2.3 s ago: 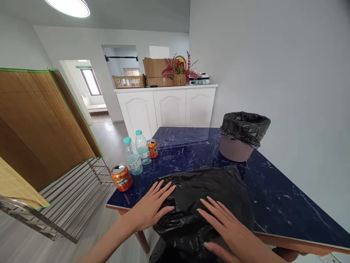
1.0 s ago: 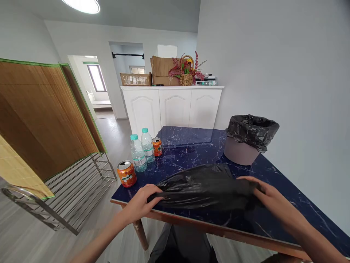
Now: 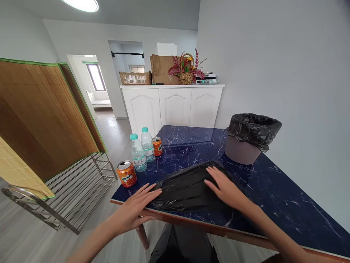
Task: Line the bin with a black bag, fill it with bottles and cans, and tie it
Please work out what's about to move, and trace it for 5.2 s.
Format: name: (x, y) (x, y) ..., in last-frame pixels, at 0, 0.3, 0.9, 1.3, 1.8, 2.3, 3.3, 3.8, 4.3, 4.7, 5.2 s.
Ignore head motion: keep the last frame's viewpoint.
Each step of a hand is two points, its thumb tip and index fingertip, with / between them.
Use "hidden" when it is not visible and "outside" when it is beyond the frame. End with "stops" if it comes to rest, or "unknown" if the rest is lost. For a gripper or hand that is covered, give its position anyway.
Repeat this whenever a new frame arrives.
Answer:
loose black plastic bag: (194, 188) (200, 196) (202, 192) (201, 196) (203, 188) (204, 186) (204, 189) (222, 187) (264, 189) stops
mauve plastic bin: (245, 144) (245, 144) (245, 144) (245, 144) (245, 144) (245, 144) (245, 144) (245, 144) (245, 144) (243, 145) (211, 152)
black bin liner: (253, 130) (253, 130) (253, 130) (253, 130) (253, 130) (253, 130) (253, 130) (253, 130) (253, 130) (250, 130) (215, 137)
left hand: (154, 217)/(162, 193) (165, 220)/(177, 206) (196, 205)/(201, 190) (187, 218)/(191, 187) (190, 178)/(189, 170) (199, 193)/(200, 179) (175, 195)/(180, 180) (175, 195)/(179, 182) (176, 194)/(178, 183) stops
right hand: (206, 182)/(205, 169) (167, 240)/(165, 202) (197, 199)/(199, 174) (212, 203)/(204, 203) (215, 184)/(212, 178) (200, 189)/(197, 176) (215, 183)/(215, 175) (232, 182)/(233, 182) (282, 164)/(288, 157) (249, 130)/(253, 125) (222, 139)/(227, 136)

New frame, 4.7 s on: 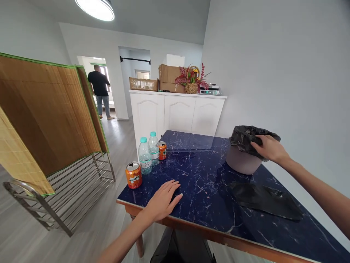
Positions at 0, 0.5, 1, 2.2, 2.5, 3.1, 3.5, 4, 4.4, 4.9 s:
mauve plastic bin: (246, 154) (216, 159) (206, 168) stops
black bin liner: (253, 140) (220, 144) (209, 150) stops
clear bottle with teal cap: (145, 156) (145, 156) (145, 156) (198, 129) (194, 138) (192, 146) hidden hidden hidden hidden
clear bottle with teal cap: (154, 149) (154, 149) (154, 149) (154, 149) (154, 149) (154, 149) (156, 150) (213, 125) hidden hidden
left hand: (181, 197)/(182, 186) (181, 198)/(182, 187) (166, 179)/(170, 175) (205, 115)/(205, 109) (205, 138)/(204, 135) (167, 127)/(165, 123) (157, 134)/(158, 133) (210, 109)/(210, 101) (191, 121)/(192, 122) (168, 145)/(165, 141)
right hand: (252, 140)/(256, 136) (228, 147)/(232, 145) unknown

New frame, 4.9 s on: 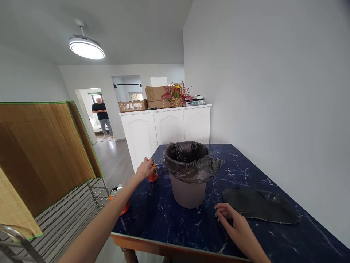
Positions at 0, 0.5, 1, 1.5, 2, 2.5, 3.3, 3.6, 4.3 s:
black bin liner: (191, 162) (191, 162) (191, 162) (191, 162) (191, 162) (192, 165) (187, 164) (186, 160) (187, 151)
orange soda can: (152, 172) (186, 143) (179, 160) (179, 160) (179, 160) (179, 160) (179, 160) (179, 160) hidden
orange soda can: (121, 202) (121, 202) (121, 202) (132, 159) (188, 155) (184, 164) (184, 164) (184, 164) hidden
left hand: (156, 164)/(153, 160) (180, 140)/(179, 130) (137, 173)/(135, 165) (135, 157)/(133, 145) (188, 138)/(185, 132) (170, 154)/(173, 146) (162, 148)/(161, 156) (160, 141)/(157, 141) (136, 143)/(126, 137)
right hand: (217, 211)/(214, 210) (216, 211)/(214, 210) (217, 213)/(215, 211) (217, 214)/(216, 213) (216, 212)/(215, 212) (217, 185)/(210, 187) (213, 131)/(207, 152) (204, 143)/(208, 144) (233, 138)/(247, 140)

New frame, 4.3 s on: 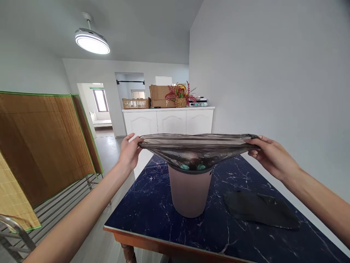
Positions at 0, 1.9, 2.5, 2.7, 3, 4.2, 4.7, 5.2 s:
black bin liner: (194, 151) (190, 158) (188, 155) (188, 157) (187, 157) (184, 152) (192, 151) (198, 151)
left hand: (144, 140)/(134, 133) (168, 135)/(176, 135) (167, 125)/(165, 129) (176, 128)/(176, 134) (198, 145)/(195, 148) (193, 147)/(190, 140) (192, 156)/(184, 146) (191, 149)/(188, 154)
right hand: (242, 141)/(255, 143) (214, 138)/(204, 144) (208, 123)/(215, 137) (200, 124)/(208, 141) (190, 123)/(186, 146) (176, 150)/(176, 154) unknown

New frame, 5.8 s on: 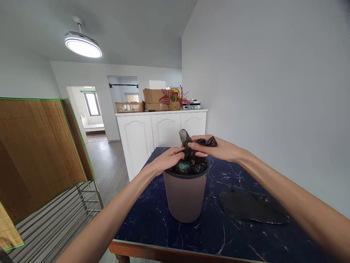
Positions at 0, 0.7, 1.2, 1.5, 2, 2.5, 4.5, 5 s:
loose black plastic bag: (252, 207) (252, 207) (252, 207) (252, 207) (252, 207) (252, 207) (252, 207) (244, 203)
black bin liner: (190, 157) (186, 158) (182, 160) (180, 160) (180, 164) (176, 164) (231, 172) (239, 175)
left hand: (187, 156)/(187, 161) (180, 149)/(186, 153) (186, 136)/(188, 144) (179, 136)/(181, 142) (170, 140)/(168, 146) (177, 135)/(178, 139) (146, 195)/(145, 199) (147, 194)/(146, 198)
right hand: (189, 147)/(194, 156) (192, 141)/(193, 143) (186, 143)/(185, 142) (188, 155)/(183, 146) (199, 172)/(197, 168) (181, 166)/(181, 161) (246, 163)/(248, 161) (257, 194)/(261, 190)

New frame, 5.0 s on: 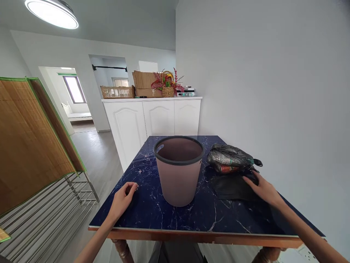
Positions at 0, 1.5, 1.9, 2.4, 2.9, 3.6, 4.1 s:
loose black plastic bag: (236, 187) (173, 206) (180, 201) (166, 222) (142, 215) (165, 223) (162, 223)
left hand: (138, 184)/(138, 187) (156, 205)/(154, 221) (145, 189)/(158, 186) (139, 195)/(142, 190) unknown
right hand: (245, 177)/(248, 174) (180, 237)/(181, 221) (199, 233)/(203, 240) (206, 220)/(205, 232) (196, 224)/(201, 247) (185, 218)/(197, 240) (175, 205)/(191, 225)

